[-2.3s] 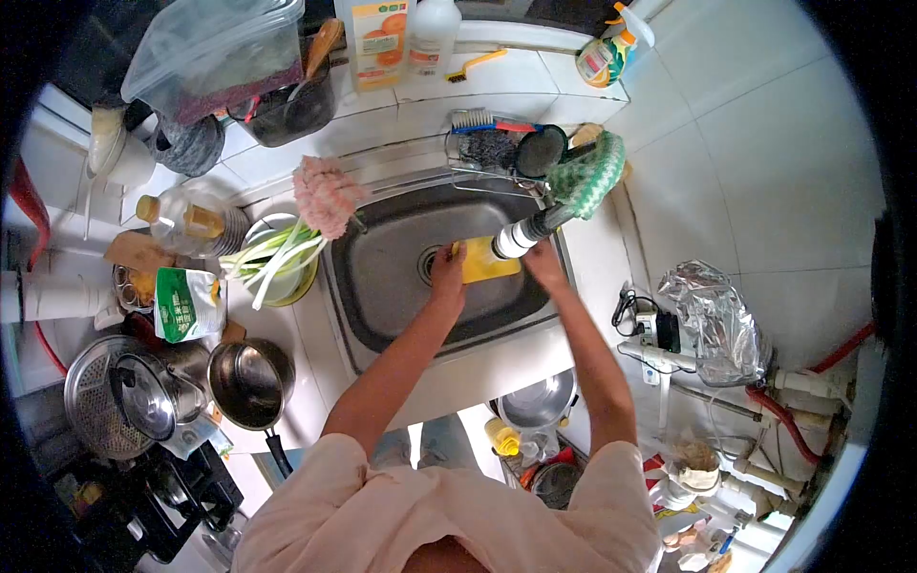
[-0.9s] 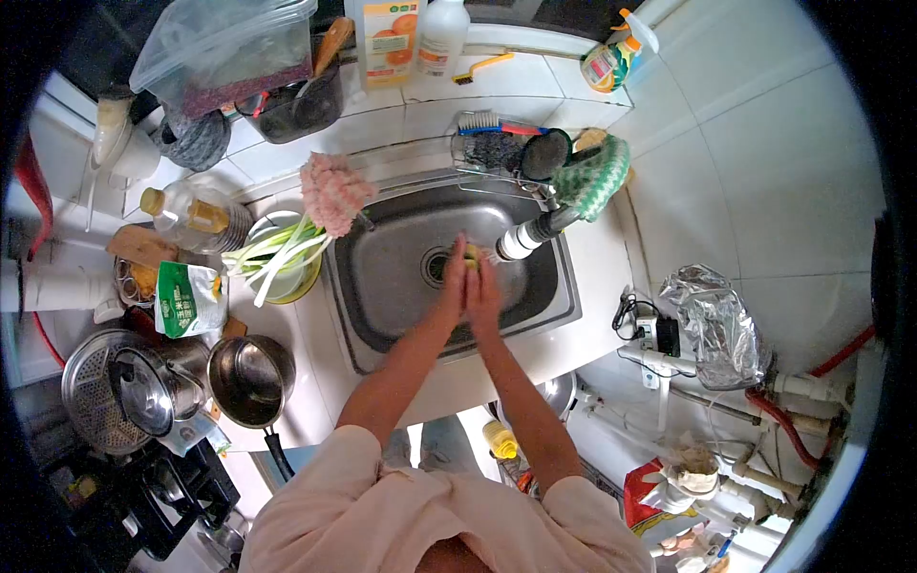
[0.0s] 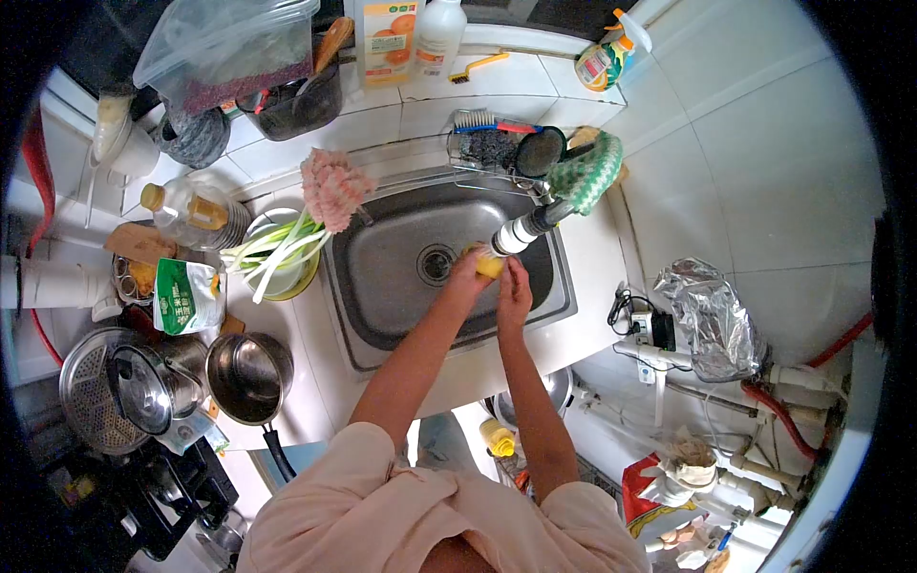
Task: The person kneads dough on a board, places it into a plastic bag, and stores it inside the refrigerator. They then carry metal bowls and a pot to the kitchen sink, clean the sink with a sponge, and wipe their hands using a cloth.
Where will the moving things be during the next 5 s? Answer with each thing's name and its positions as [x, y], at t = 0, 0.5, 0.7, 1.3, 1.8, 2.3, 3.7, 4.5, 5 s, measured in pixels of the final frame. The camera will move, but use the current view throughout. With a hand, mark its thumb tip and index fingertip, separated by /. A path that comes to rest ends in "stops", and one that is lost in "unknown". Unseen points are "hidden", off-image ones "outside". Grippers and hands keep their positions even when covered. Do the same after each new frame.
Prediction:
yellow and green sponge: [490, 265] [498, 263] [490, 265] [479, 261] [471, 258] [464, 260] [456, 299] [460, 308] [452, 314]
left hand: [484, 241]/[489, 240] [478, 227]/[497, 236] [479, 234]/[497, 240] [478, 251]/[489, 251] [472, 252]/[476, 251] [465, 253]/[471, 258] [462, 319]/[465, 315] [479, 305]/[475, 312] [473, 303]/[472, 294]
right hand: [503, 273]/[509, 259] [498, 264]/[506, 247] [499, 260]/[503, 250] [487, 251]/[487, 248] [560, 231]/[568, 226] [532, 235]/[541, 217] [476, 293]/[466, 276] [482, 304]/[469, 279] [473, 313]/[472, 301]

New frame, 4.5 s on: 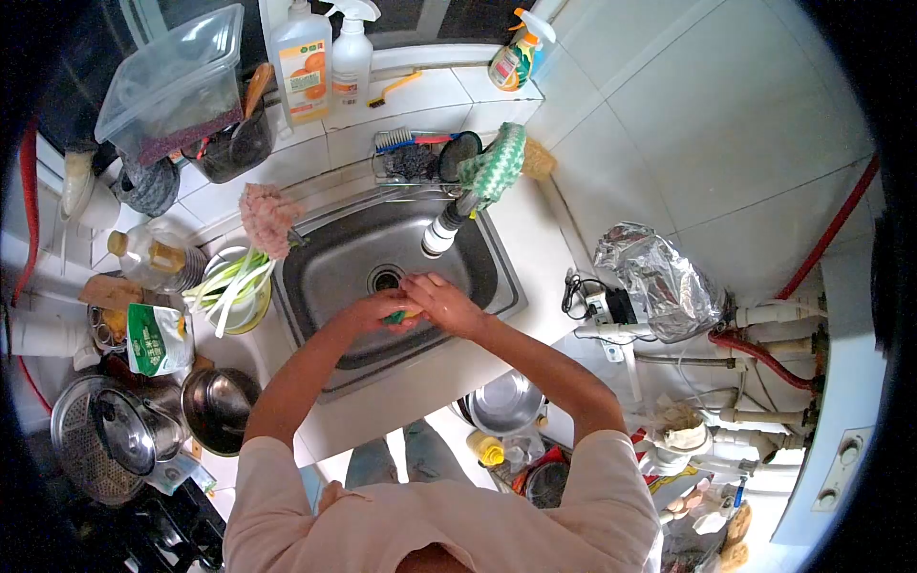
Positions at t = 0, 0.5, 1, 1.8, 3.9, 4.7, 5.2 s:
yellow and green sponge: [403, 314] [397, 320] [392, 327] [417, 307] [431, 298] [543, 250] [543, 250]
left hand: [420, 309]/[418, 317] [418, 310]/[415, 302] [414, 322]/[412, 325] [403, 304]/[401, 299] [381, 326]/[374, 315] [397, 307]/[395, 302] [390, 311]/[386, 313]
right hand: [423, 308]/[406, 285] [419, 319]/[417, 308] [427, 324]/[406, 300] [404, 314]/[411, 312] [436, 297]/[441, 292] [537, 254]/[522, 245] [488, 276]/[483, 286]

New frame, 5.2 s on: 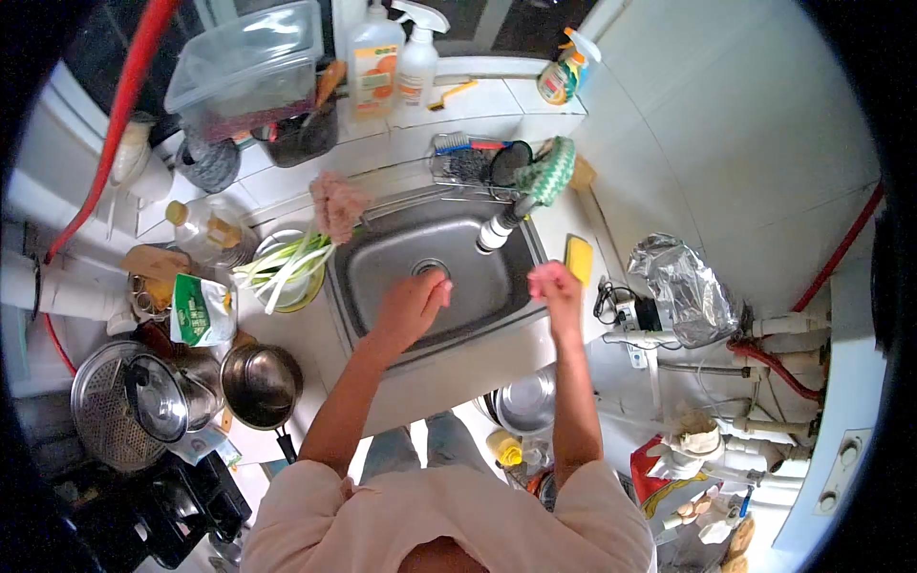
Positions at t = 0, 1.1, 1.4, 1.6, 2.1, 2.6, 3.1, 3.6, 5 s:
steel saucepan with black handle: [261, 384] [276, 388] [277, 379] [277, 373] [287, 367] [310, 383] [302, 372] [300, 374] [523, 85]
glass pot lid with black handle: [155, 398] [155, 398] [155, 398] [155, 398] [149, 397] [256, 411] [277, 382] [275, 380] [530, 48]
left hand: [450, 296]/[444, 298] [269, 451]/[253, 442] [297, 444]/[288, 434] [252, 446]/[239, 441] [129, 393]/[112, 386] [240, 414]/[223, 388] [290, 388]/[286, 359] [293, 391]/[289, 363] [294, 363]/[287, 350]
right hand: [538, 272]/[532, 280] [282, 479]/[285, 466] [296, 477]/[294, 470] [314, 469]/[315, 460] [352, 437]/[355, 431] [360, 426]/[367, 416] [366, 416]/[370, 405] [361, 422]/[364, 403] [613, 134]/[622, 133]

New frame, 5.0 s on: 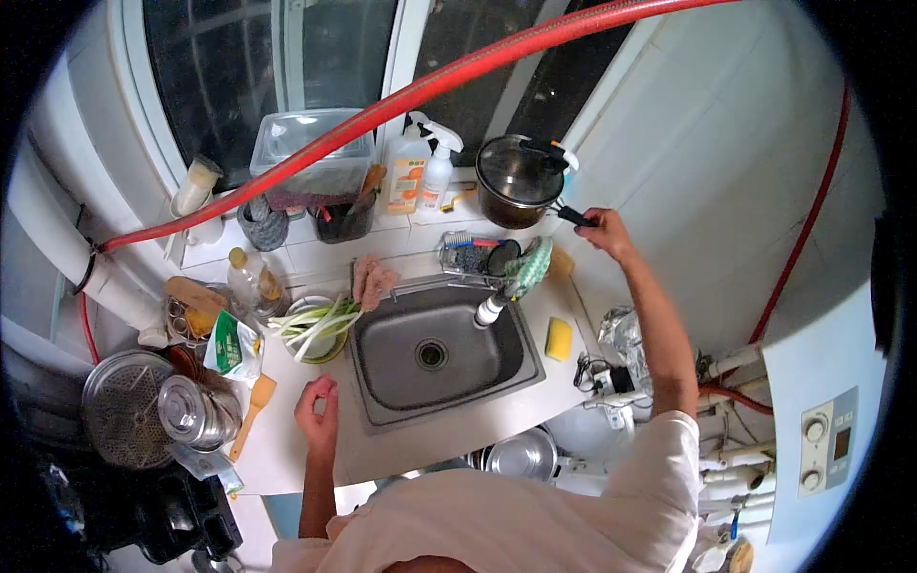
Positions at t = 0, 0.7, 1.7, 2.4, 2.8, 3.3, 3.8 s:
left hand: [332, 391]/[328, 379] [359, 378]/[355, 371] [431, 383]/[431, 374] [471, 440]/[472, 425] [549, 319]/[559, 294] [535, 282]/[536, 257] [390, 273]/[388, 272]
right hand: [577, 232]/[584, 230] [556, 224]/[560, 218] [514, 349]/[512, 338] [508, 535]/[515, 528] [506, 556]/[511, 551] [488, 517]/[493, 510] [485, 485]/[486, 478]

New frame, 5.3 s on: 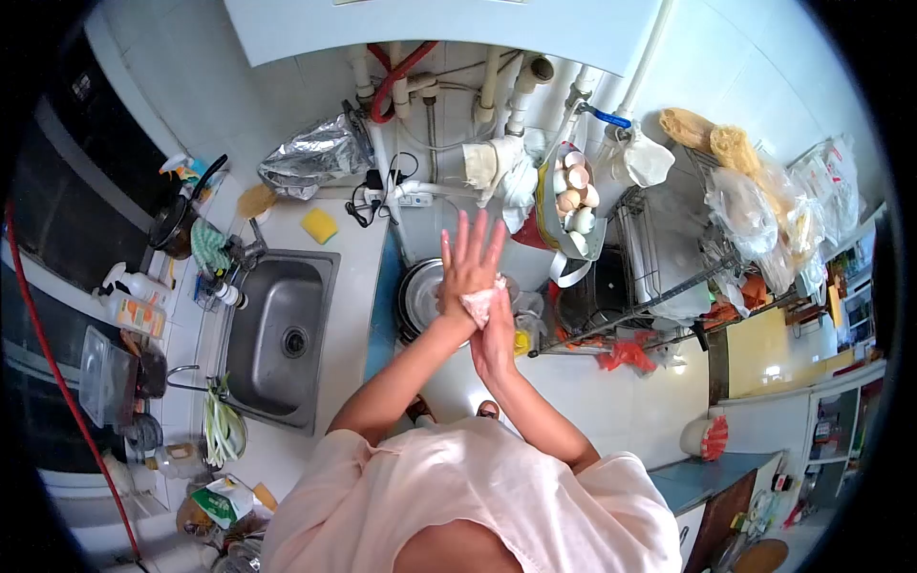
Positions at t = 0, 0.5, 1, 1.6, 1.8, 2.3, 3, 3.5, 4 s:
pink cloth: [483, 302] [434, 297] [457, 258] [430, 295] [394, 341] [280, 356] [170, 373] [187, 374] [187, 374]
left hand: [489, 259]/[492, 219] [458, 274]/[504, 246] [419, 321]/[422, 289] [360, 298]/[380, 275] [351, 326]/[369, 303] [255, 371]/[254, 356] [160, 419]/[160, 398] [198, 412]/[201, 410] [378, 371]/[384, 359]
right hand: [496, 291]/[489, 273] [521, 274]/[494, 258] [466, 258]/[455, 242] [355, 244]/[329, 233] [326, 270]/[314, 254] [268, 332]/[266, 328] [135, 332]/[140, 331] [234, 342]/[238, 342] [473, 356]/[482, 350]

